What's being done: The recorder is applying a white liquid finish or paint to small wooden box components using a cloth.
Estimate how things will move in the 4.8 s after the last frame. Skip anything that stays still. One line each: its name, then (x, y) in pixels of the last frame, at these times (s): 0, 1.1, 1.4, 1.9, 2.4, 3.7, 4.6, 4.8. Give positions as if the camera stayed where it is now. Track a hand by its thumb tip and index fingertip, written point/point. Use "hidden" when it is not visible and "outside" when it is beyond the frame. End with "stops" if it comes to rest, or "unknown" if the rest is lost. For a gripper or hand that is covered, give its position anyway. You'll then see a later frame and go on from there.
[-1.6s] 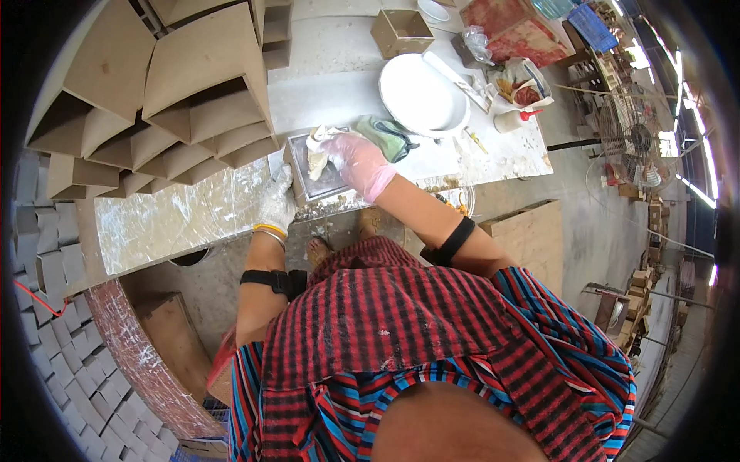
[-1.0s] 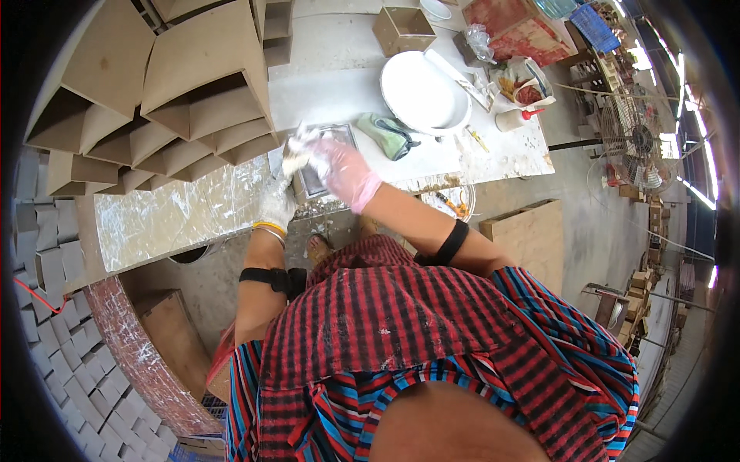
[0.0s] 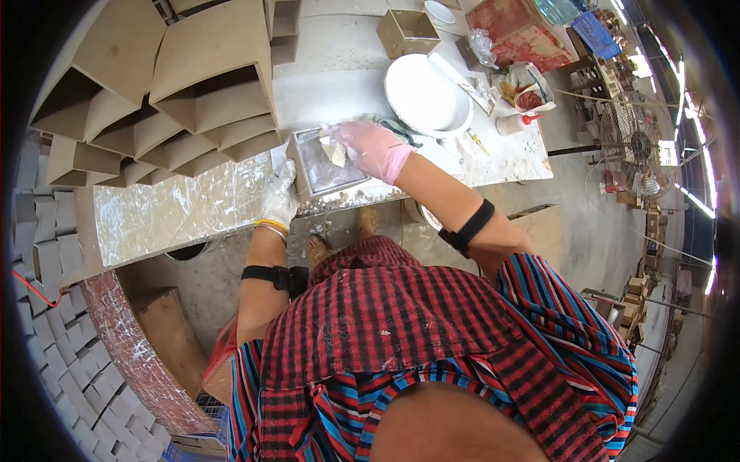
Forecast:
small open wooden box: (326, 162) (317, 175) (325, 150) (329, 165) (330, 164) (339, 163) (330, 154) (338, 158)
light green cloth: (399, 129) (412, 126) (410, 134) (411, 99) (393, 132) (406, 164) (350, 210) (334, 142)
small beige rag: (333, 148) (327, 93) stops
left hand: (291, 164)/(297, 155) (296, 175)/(288, 155) (342, 180)/(337, 146) (350, 203)/(338, 173) (356, 195)/(340, 177) (338, 205)/(313, 155) (339, 204)/(315, 184) (325, 184)/(292, 167)
right hand: (348, 149)/(332, 137) (371, 149)/(365, 116) (365, 150)/(354, 117) (374, 134)/(368, 97) (371, 155)/(349, 133) (411, 170)/(394, 155) (349, 208)/(320, 211) (328, 139)/(301, 139)

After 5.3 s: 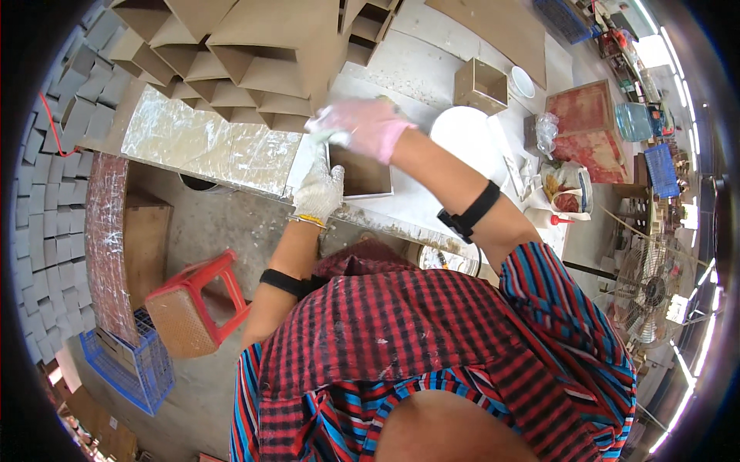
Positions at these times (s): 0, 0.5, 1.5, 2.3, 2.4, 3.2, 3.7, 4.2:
small open wooden box: (360, 169) (358, 170) (338, 166) (344, 150) (337, 146) (378, 88) (301, 108) (316, 85)
light green cloth: (331, 133) (357, 138) (461, 159) (471, 161) (455, 158) (361, 205) (513, 110) (424, 151)
left hand: (338, 173)/(316, 149) (336, 171)/(316, 147) (355, 169)/(352, 162) (360, 163)/(353, 127) (354, 155)/(344, 119) (373, 116)/(366, 61) (246, 101)/(307, 53) (259, 78)/(315, 48)
right hand: (332, 137)/(317, 134) (374, 142)/(355, 128) (465, 163)/(462, 148) (482, 146)/(476, 122) (460, 155)/(462, 119) (389, 205)/(389, 163) (485, 134)/(526, 77) (418, 159)/(401, 120)

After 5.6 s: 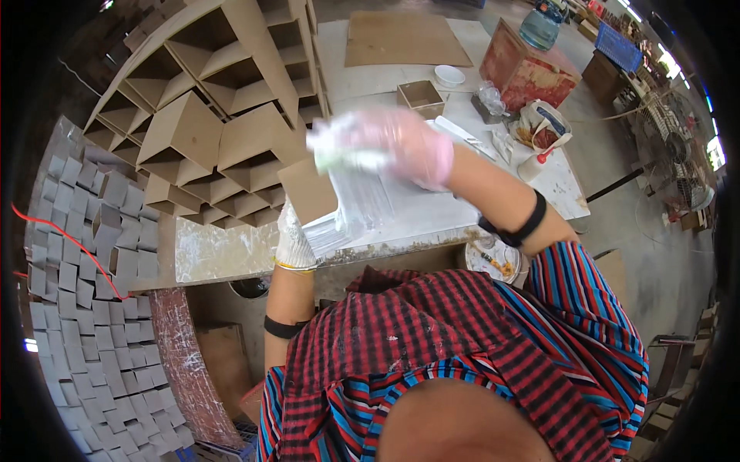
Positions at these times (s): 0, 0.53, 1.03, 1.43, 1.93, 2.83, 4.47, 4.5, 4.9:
small open wooden box: (338, 193) (347, 198) (351, 204) (356, 204) (345, 186) (329, 122) (326, 138) (331, 138) (341, 156)
light green cloth: (345, 156) (335, 147) (313, 165) (351, 111) (369, 141) (407, 133) (373, 176) (384, 153) (402, 127)
left hand: (298, 186)/(322, 170) (301, 179)/(332, 167) (299, 179)/(330, 172) (322, 197)/(332, 183) (330, 184)/(343, 162) (295, 144)/(318, 117) (302, 145)/(317, 125) (306, 142)/(322, 122) (303, 149)/(327, 131)
right hand: (360, 180)/(319, 167) (341, 159)/(307, 144) (314, 172)/(278, 164) (340, 113)/(323, 83) (372, 136)/(348, 97) (410, 130)/(396, 94) (391, 182)/(362, 163) (394, 171)/(368, 151) (401, 143)/(390, 112)

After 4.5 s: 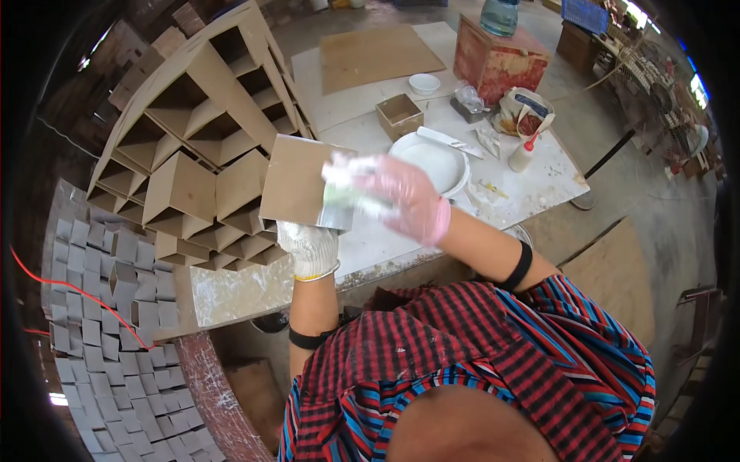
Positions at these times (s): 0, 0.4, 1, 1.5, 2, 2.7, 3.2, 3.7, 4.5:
small open wooden box: (305, 181) (320, 194) (323, 210) (348, 218) (349, 232) (356, 228) (352, 218) (340, 206) (363, 229)
light green cloth: (350, 187) (362, 158) (356, 213) (329, 184) (317, 242) (300, 214) (327, 190) (339, 236) (314, 171)
left hand: (283, 191)/(294, 168) (283, 196)/(303, 174) (334, 204)/(343, 183) (296, 200)/(327, 187) (310, 199)/(337, 193) (308, 194)/(330, 188) (317, 181)/(335, 178) (293, 192)/(321, 181) (317, 211)/(342, 207)
right hand: (365, 201)/(334, 190) (366, 173)/(346, 149) (367, 212)/(332, 199) (334, 188)/(301, 176) (324, 228)/(287, 222) (315, 216)/(280, 214) (337, 197)/(310, 182) (361, 242)/(322, 227) (318, 170)/(292, 168)

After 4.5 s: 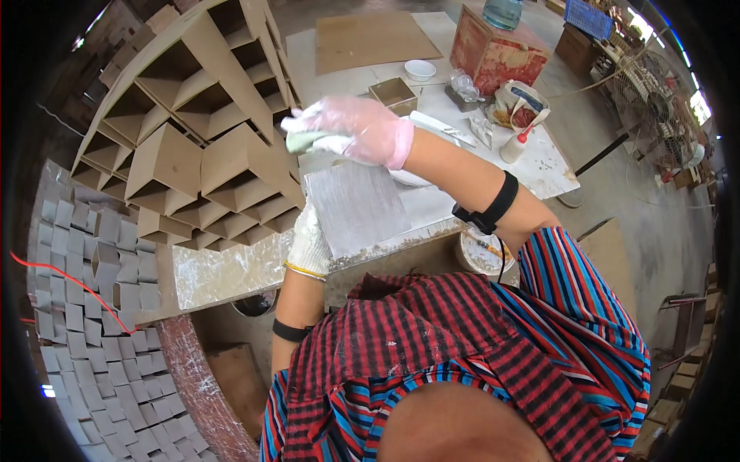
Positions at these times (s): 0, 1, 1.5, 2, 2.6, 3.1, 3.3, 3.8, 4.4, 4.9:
small open wooden box: (356, 206) (335, 202) (320, 163) (319, 159) (314, 159) (339, 185) (320, 177) (339, 199) (341, 180) (338, 181)
light green cloth: (312, 141) (347, 152) (333, 226) (362, 152) (356, 186) (361, 139) (351, 183) (334, 169) (310, 233) (323, 227)
left hand: (310, 184)/(336, 183) (300, 181)/(318, 165) (294, 167)/(310, 152) (320, 160)/(320, 147) (301, 166)/(316, 142) (327, 173)/(338, 159) (320, 166)/(333, 156) (332, 182)/(331, 167) (310, 178)/(330, 173) (307, 177)/(327, 172)
right hand: (317, 140)/(290, 136) (352, 150)/(327, 124) (351, 217)/(314, 201) (367, 162)/(345, 138) (364, 190)/(340, 167) (370, 146)/(344, 127) (360, 186)/(329, 170) (343, 173)/(313, 158) (332, 231)/(295, 227) (340, 222)/(299, 218)

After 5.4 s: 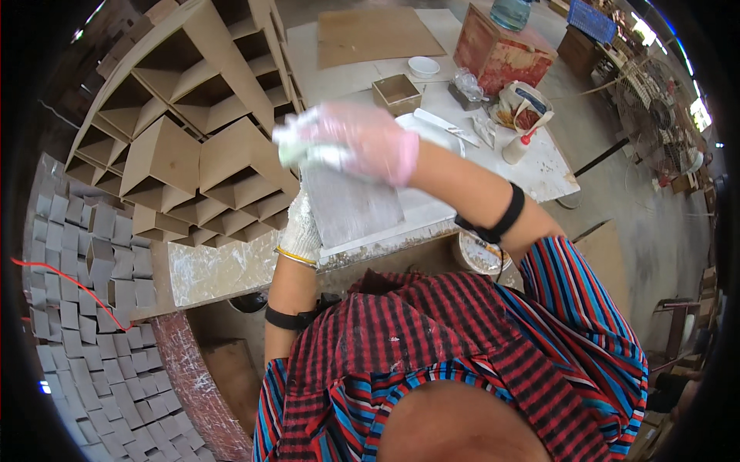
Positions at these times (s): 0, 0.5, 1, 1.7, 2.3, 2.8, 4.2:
small open wooden box: (353, 199) (332, 204) (337, 199) (348, 195) (349, 196) (332, 183) (301, 170)
light green cloth: (308, 152) (321, 151) (352, 148) (344, 134) (360, 124) (376, 147) (369, 151)
left hand: (304, 172)/(327, 172) (281, 177)/(314, 168) (291, 175)/(319, 162) (304, 170)/(335, 166) (313, 190)/(327, 179) (296, 182)/(317, 157) (300, 161)/(316, 142)
right hand: (309, 158)/(279, 151) (328, 155)/(298, 139) (359, 157)/(334, 134) (351, 140)/(325, 122) (357, 122)/(345, 98) (380, 155)/(356, 121) (366, 155)/(359, 131)

